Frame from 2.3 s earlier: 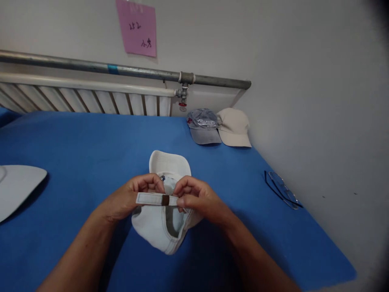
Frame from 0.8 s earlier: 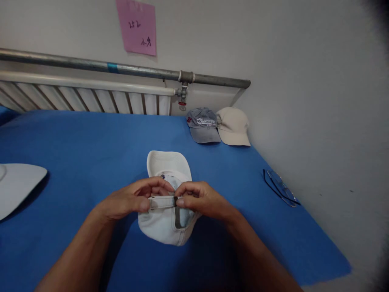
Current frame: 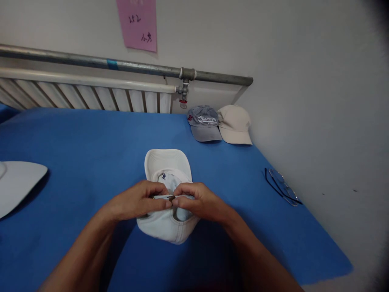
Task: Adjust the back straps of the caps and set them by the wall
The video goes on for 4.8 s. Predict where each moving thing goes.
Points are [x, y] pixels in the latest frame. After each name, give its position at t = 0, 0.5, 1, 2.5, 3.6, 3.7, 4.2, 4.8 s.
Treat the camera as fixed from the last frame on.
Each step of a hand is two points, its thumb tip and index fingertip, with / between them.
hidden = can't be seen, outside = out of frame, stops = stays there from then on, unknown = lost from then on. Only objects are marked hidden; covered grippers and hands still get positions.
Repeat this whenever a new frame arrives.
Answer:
white baseball cap with brass strap buckle: [168, 197] [169, 197] [169, 197] [167, 198] [171, 205] [172, 206] [172, 203] [171, 201]
left hand: [175, 202]/[168, 207] [173, 199]/[167, 205] [173, 199]/[164, 205] [162, 202]/[171, 194] [166, 198]/[177, 195] [167, 195]/[176, 193] [172, 186]/[170, 181] [173, 185]/[170, 181]
right hand: [174, 201]/[174, 204] [175, 199]/[177, 205] [175, 199]/[178, 205] [173, 205]/[165, 203] [181, 206]/[181, 205] [180, 208]/[181, 207] [180, 199]/[183, 203] [185, 200]/[183, 209]

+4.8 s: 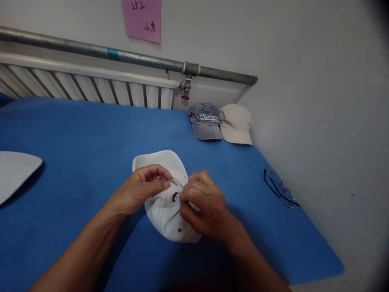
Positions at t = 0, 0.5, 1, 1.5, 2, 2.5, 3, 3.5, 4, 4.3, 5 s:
left hand: [173, 182]/[170, 178] [172, 183]/[169, 178] [170, 181]/[167, 176] [171, 181]/[167, 176] [175, 196]/[173, 182] [175, 192]/[173, 184] [168, 189]/[166, 181] [167, 189]/[166, 187] [179, 192]/[178, 191] [173, 195]/[169, 199] [176, 220]/[170, 225]
right hand: [184, 197]/[182, 207] [178, 197]/[177, 206] [178, 195]/[178, 195] [181, 196]/[182, 199] [180, 194]/[181, 201] [176, 193]/[173, 194] [181, 205]/[182, 197] [184, 203]/[182, 201] [190, 192]/[188, 190] [194, 190]/[193, 187] [186, 193]/[184, 192]

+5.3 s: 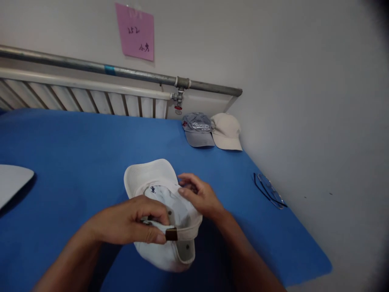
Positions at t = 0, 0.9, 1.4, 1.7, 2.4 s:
white baseball cap with brass strap buckle: [164, 214] [163, 172] [161, 182] [161, 183] [160, 185]
left hand: [167, 240]/[164, 241] [148, 183]/[152, 184] [142, 181]/[146, 178] [149, 186]/[153, 185] [160, 191]/[152, 199]
right hand: [180, 188]/[178, 180] [186, 172]/[177, 162] [185, 179]/[177, 175] [178, 180]/[178, 180] [171, 184]/[163, 182]

